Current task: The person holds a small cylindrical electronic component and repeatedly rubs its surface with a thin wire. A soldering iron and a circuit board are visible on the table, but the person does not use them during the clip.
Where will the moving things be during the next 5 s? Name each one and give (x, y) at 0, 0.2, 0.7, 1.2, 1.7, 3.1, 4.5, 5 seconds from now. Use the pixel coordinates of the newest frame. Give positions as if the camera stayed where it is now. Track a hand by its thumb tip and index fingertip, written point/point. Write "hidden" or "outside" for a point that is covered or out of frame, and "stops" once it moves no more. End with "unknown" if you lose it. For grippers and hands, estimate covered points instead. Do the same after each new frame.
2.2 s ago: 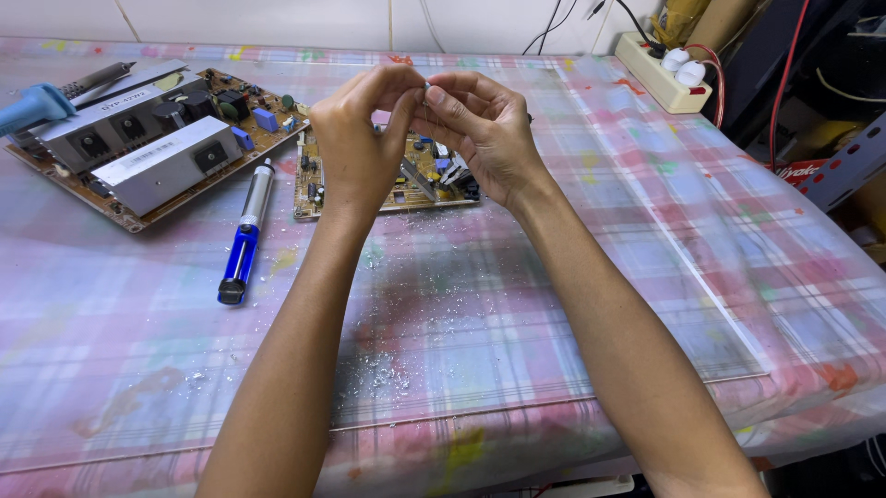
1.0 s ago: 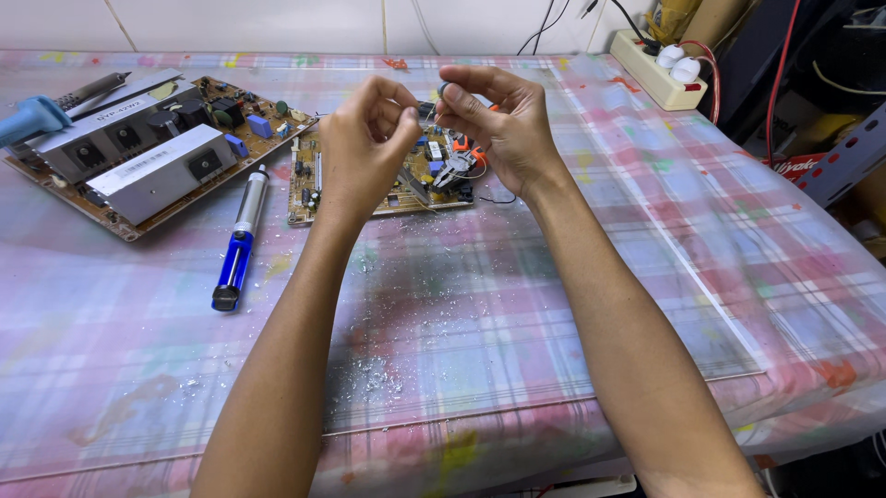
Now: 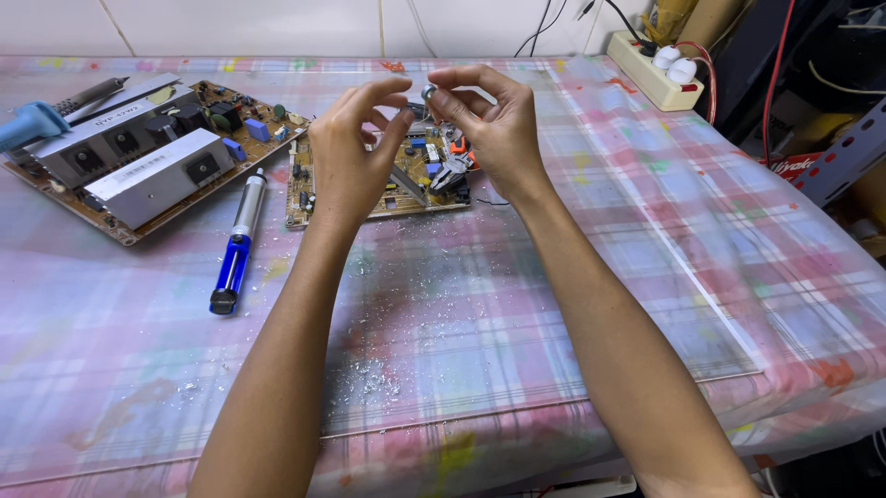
small gray cylindrical component: (429, 93) (411, 106) (398, 104) (410, 107) (402, 100) (407, 107) stops
left hand: (410, 114)/(413, 87) (422, 115)/(415, 102) (412, 109)/(401, 100) (421, 117)/(414, 99) (412, 113)/(399, 97) (409, 117)/(401, 107) (415, 119)/(410, 104) (416, 117)/(410, 101)
right hand: (428, 96)/(432, 80) (418, 106)/(422, 77) (411, 104)/(414, 103) (420, 90)/(417, 95) (416, 100)/(419, 98) (418, 104)/(413, 80) (417, 109)/(431, 79) (417, 99)/(424, 74)

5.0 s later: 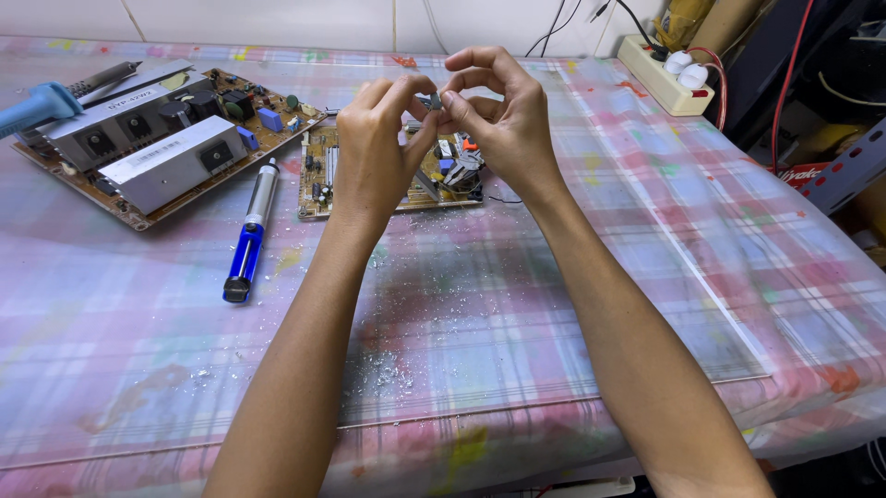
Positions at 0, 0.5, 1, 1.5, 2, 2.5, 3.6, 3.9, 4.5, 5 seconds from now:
small gray cylindrical component: (433, 101) (431, 103) (440, 102) (443, 105) (440, 105) (442, 105) (438, 98) (434, 103) (472, 91) (437, 109)
left hand: (438, 112)/(434, 95) (435, 114)/(432, 97) (432, 106)/(437, 104) (434, 113)/(436, 127) (437, 123)/(430, 122) (435, 132)/(438, 128) (440, 119)/(431, 119) (420, 115)/(415, 121) (397, 127)/(376, 85) (422, 115)/(430, 98)
right hand: (442, 93)/(449, 68) (439, 99)/(449, 75) (437, 113)/(441, 75) (449, 104)/(442, 93) (443, 113)/(437, 96) (444, 100)/(440, 90) (438, 111)/(448, 90) (438, 115)/(440, 101) (480, 87)/(478, 92) (442, 108)/(442, 111)

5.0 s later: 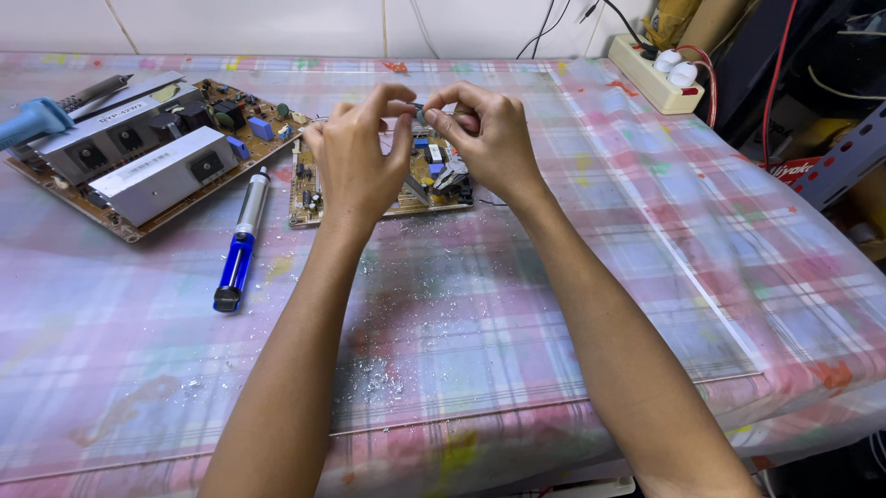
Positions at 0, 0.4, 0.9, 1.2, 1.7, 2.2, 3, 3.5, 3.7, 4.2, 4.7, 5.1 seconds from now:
small gray cylindrical component: (421, 113) (422, 111) (417, 111) (420, 109) (414, 108) (412, 114) (417, 114) (410, 115) (425, 110) (444, 106) (425, 110) (434, 108)
left hand: (406, 119)/(414, 103) (417, 117)/(410, 109) (419, 122)/(417, 109) (419, 118)/(412, 107) (418, 121)/(403, 108) (417, 125)/(405, 120) (425, 126)/(418, 123) (395, 115)/(408, 124) (356, 118)/(366, 127) (367, 88)/(392, 114) (426, 125)/(416, 129) (423, 126)/(412, 127)
right hand: (427, 112)/(426, 115) (429, 108)/(432, 112) (420, 114)/(425, 108) (429, 107)/(423, 90) (419, 115)/(413, 101) (416, 119)/(411, 109) (421, 118)/(415, 108) (418, 113)/(408, 102) (432, 106)/(426, 99) (448, 107)/(444, 96) (425, 124)/(429, 103) (434, 105)/(428, 97)

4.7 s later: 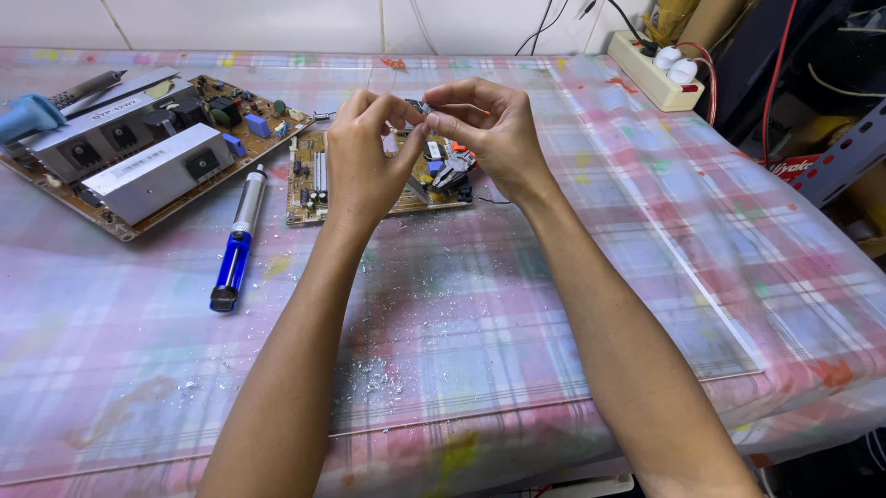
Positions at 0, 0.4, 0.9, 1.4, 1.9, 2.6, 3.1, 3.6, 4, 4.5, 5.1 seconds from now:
small gray cylindrical component: (425, 108) (434, 105) (450, 107) (430, 115) (419, 109) (444, 107) (418, 108) (418, 120) (415, 113) (411, 105) (417, 103)
left hand: (426, 123)/(416, 127) (424, 124)/(412, 125) (346, 82)/(345, 103) (405, 91)/(397, 89) (405, 110)/(407, 106) (401, 116)/(399, 109) (412, 115)/(404, 105) (407, 121)/(416, 115) (401, 125)/(417, 110) (417, 109)/(410, 108) (430, 112)/(412, 104)
right hand: (425, 122)/(429, 100) (435, 102)/(429, 94) (445, 105)/(453, 86) (448, 117)/(423, 91) (431, 114)/(424, 107) (447, 98)/(441, 86) (433, 106)/(424, 102) (427, 126)/(427, 128) (430, 131)/(425, 130) (420, 123)/(421, 112) (419, 116)/(420, 124)

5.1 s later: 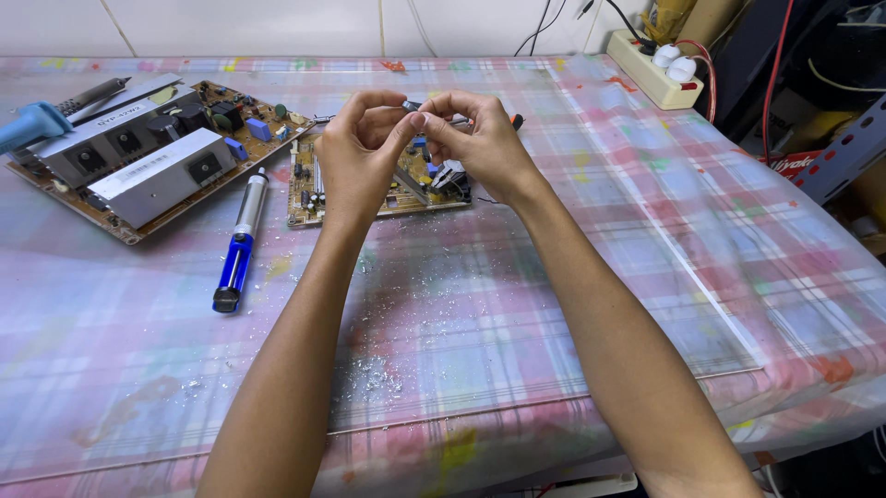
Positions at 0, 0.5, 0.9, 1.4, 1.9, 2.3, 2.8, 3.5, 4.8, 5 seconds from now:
small gray cylindrical component: (411, 105) (416, 105) (403, 105) (412, 108) (418, 120) (425, 125) (412, 122) (409, 120) (419, 112) (414, 112)
thin copper wire: (453, 168) (448, 152) (420, 119) (427, 145) (438, 150) (450, 162) (464, 177) (420, 129) hidden hidden
left hand: (424, 113)/(406, 106) (418, 112)/(415, 103) (408, 111)/(405, 98) (414, 116)/(410, 104) (419, 130)/(415, 116) (423, 134)/(423, 125) (408, 133)/(412, 118) (406, 130)/(405, 115) (420, 126)/(413, 116) (415, 121)/(410, 112)
right hand: (414, 118)/(415, 126) (422, 115)/(422, 135) (426, 120)/(426, 126) (419, 126)/(422, 132) (429, 125)/(431, 137) (435, 118)/(433, 125) (437, 117)/(440, 120) (421, 136)/(424, 132) (427, 112)/(430, 115) (425, 116)/(430, 117)

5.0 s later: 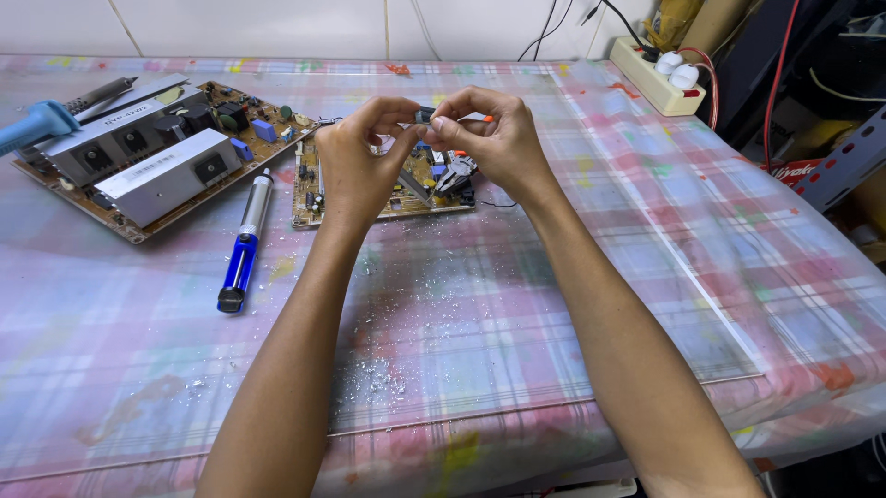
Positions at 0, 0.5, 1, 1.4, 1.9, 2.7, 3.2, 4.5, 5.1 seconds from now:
small gray cylindrical component: (422, 118) (425, 115) (421, 123) (422, 114) (425, 126) (424, 117) (423, 122) (382, 112) (392, 115)
left hand: (422, 126)/(418, 117) (425, 127)/(421, 117) (432, 131)/(418, 127) (416, 126)/(416, 116) (419, 133)/(419, 126) (429, 125)/(418, 121) (428, 130)/(420, 124) (363, 95)/(374, 105) (399, 118)/(381, 112)
right hand: (433, 121)/(438, 122) (431, 117)/(434, 115) (423, 121)/(421, 125) (428, 113)/(420, 108) (428, 128)/(429, 123) (429, 118)/(441, 92) (423, 126)/(433, 110) (443, 116)/(441, 109) (412, 135)/(415, 123)

